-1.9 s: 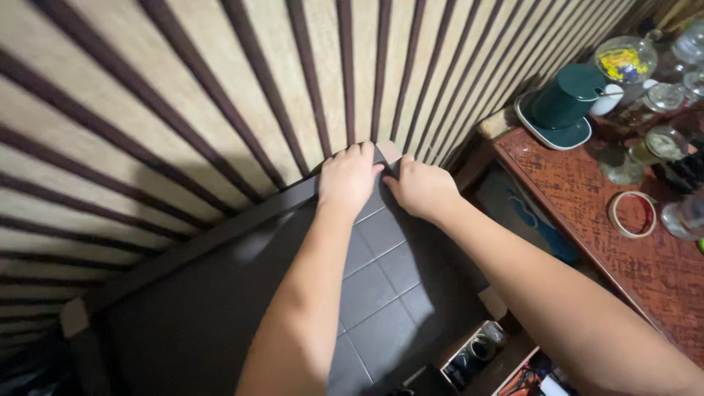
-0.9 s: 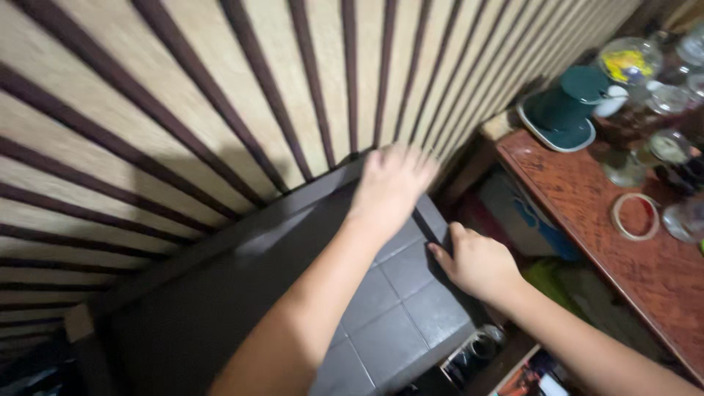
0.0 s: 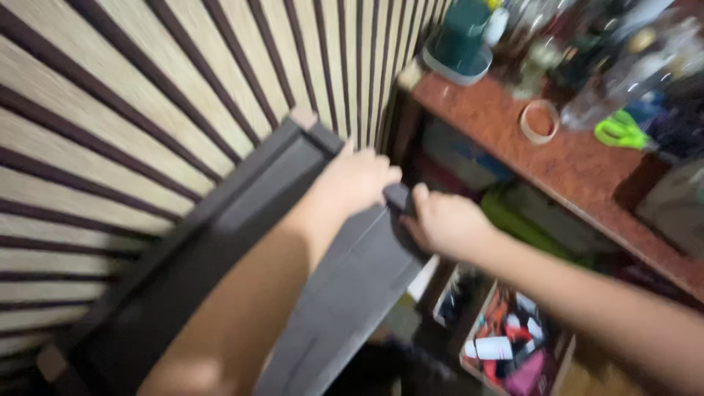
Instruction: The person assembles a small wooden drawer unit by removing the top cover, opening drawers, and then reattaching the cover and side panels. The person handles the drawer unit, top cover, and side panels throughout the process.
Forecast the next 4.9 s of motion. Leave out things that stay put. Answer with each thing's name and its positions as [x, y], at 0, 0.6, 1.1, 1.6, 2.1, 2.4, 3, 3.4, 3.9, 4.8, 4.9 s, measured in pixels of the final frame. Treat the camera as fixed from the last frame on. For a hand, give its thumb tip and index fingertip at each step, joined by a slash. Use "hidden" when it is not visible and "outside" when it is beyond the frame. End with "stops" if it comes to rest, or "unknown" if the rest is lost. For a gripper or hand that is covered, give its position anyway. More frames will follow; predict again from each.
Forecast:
dark brown top cover with tan corners: [248, 280] [270, 277] [254, 280] [206, 309] [170, 310] [166, 316] [203, 311] [227, 283] [173, 270] outside outside
left hand: [386, 208]/[395, 189] [133, 327]/[57, 335] [113, 337]/[92, 357] [88, 354]/[72, 372] outside outside outside [41, 336]/[62, 348] outside outside outside
right hand: [406, 228]/[428, 211] [419, 200]/[441, 183] [409, 208]/[431, 197] [110, 268]/[94, 234] [47, 294]/[47, 270] [36, 300]/[30, 275] [316, 170]/[341, 163] [330, 152]/[353, 146] [327, 118]/[338, 116] [315, 172]/[335, 175] [296, 185]/[319, 185]

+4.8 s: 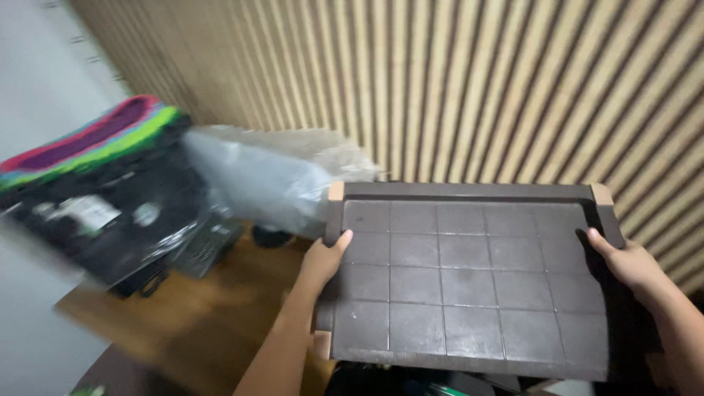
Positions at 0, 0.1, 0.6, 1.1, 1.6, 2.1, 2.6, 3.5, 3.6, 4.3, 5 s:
dark brown top cover with tan corners: [468, 275] [451, 280] [301, 326] [267, 342] [241, 329] [246, 341] [230, 329] [269, 265] [269, 265] hidden hidden
tan ribbed side panel: hidden hidden [593, 257] [593, 257] [593, 257] [593, 257] [593, 257] [593, 257] [593, 257] [593, 257] [627, 257]
left hand: [349, 233]/[337, 241] [326, 243]/[317, 251] [180, 301]/[167, 327] [167, 330]/[155, 340] [159, 330]/[160, 334] [169, 376]/[165, 383] [170, 378]/[157, 393] [373, 275]/[374, 258] [412, 276]/[414, 258] [533, 252]/[534, 241] [560, 258]/[555, 223]
right hand: [591, 233]/[602, 251] [569, 231]/[582, 249] [420, 251]/[443, 263] [377, 266]/[403, 266] [346, 267]/[379, 269] [336, 269]/[356, 267] [309, 262]/[318, 251] [486, 301]/[484, 298] [537, 314]/[533, 311] [666, 277]/[664, 276] [614, 195]/[640, 197]

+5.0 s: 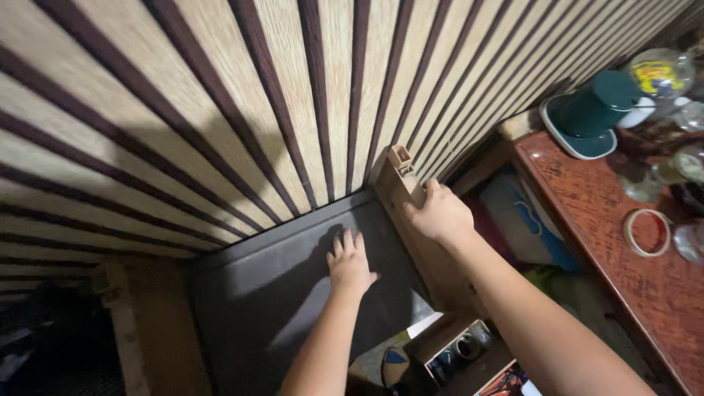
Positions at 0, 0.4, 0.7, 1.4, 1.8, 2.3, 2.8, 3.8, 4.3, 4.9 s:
tan ribbed side panel: [431, 244] [427, 242] [423, 241] [425, 244] [435, 241] [427, 254] [432, 243] [437, 233] [433, 220] [453, 218]
left hand: [377, 276]/[357, 232] [380, 286]/[358, 234] [379, 283]/[359, 233] [378, 281]/[360, 233] [381, 280]/[359, 230] [381, 282]/[358, 233] [381, 283]/[359, 231] [383, 278]/[363, 228] [388, 273]/[366, 224] [427, 318]/[407, 274]
right hand: [406, 203]/[428, 190] [415, 202]/[423, 194] [416, 204]/[421, 196] [420, 205]/[423, 193] [420, 197]/[428, 190] [412, 206]/[419, 196] [384, 166]/[401, 148] [395, 159]/[410, 144] [469, 260]/[492, 227] [508, 290]/[516, 272]

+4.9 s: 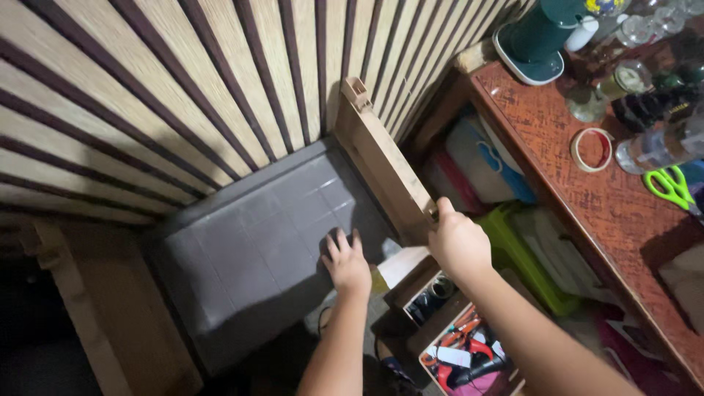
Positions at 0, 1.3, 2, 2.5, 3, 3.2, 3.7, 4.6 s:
tan ribbed side panel: [383, 167] [401, 178] [434, 157] [413, 163] [421, 164] [486, 296] [425, 241] [312, 284]
left hand: [373, 268]/[354, 229] [411, 240]/[405, 201] [445, 236]/[450, 240] [426, 246]/[430, 241] [448, 254]/[447, 245] [452, 225]/[450, 218] [408, 210]/[408, 207] outside
right hand: [433, 230]/[440, 214] [441, 279]/[461, 250] [464, 225]/[460, 223] [443, 229]/[439, 226] [432, 226]/[427, 221] [421, 255]/[418, 248] [469, 230]/[459, 209] [393, 212]/[397, 205]

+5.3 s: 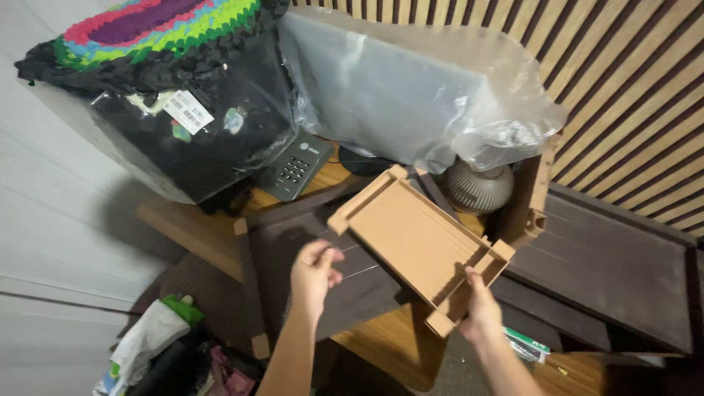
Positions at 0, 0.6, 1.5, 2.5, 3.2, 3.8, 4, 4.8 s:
tan ribbed side panel: [418, 244] [382, 229] [428, 193] stops
tan ribbed side panel: [533, 198] [533, 198] [533, 198] [520, 160] [511, 149] [513, 150] [515, 138] [558, 131]
left hand: [328, 252]/[331, 247] [351, 256]/[355, 249] [506, 240]/[510, 231] [481, 236]/[475, 223] [474, 232]/[455, 226] [470, 231]/[455, 228] [469, 238]/[449, 234] [562, 138]/[550, 131]
right hand: [468, 270]/[458, 271] [418, 277]/[420, 287] [572, 261]/[567, 263] [500, 223]/[497, 218] [498, 220]/[496, 217] [504, 220]/[493, 217] [513, 215]/[508, 213] [577, 169]/[569, 149]

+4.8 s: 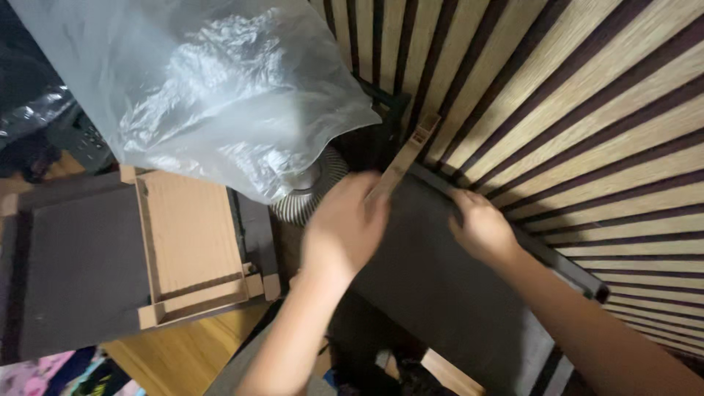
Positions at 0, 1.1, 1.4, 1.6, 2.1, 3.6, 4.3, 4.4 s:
tan ribbed side panel: [391, 181] [428, 137] [409, 167] [396, 202] [225, 378] [187, 226] [209, 209] [209, 209]
left hand: [379, 199]/[374, 181] [438, 131]/[433, 110] [427, 113]/[421, 98] [400, 170]/[398, 130] [197, 322]/[201, 292] [145, 200]/[150, 208] [410, 293]/[422, 289] [402, 282]/[408, 265]
right hand: [449, 217]/[453, 187] [436, 168]/[446, 167] [446, 174]/[456, 162] [478, 168]/[476, 160] [372, 250]/[369, 238] [266, 210]/[270, 202] [545, 364]/[544, 357] [564, 380]/[568, 374]

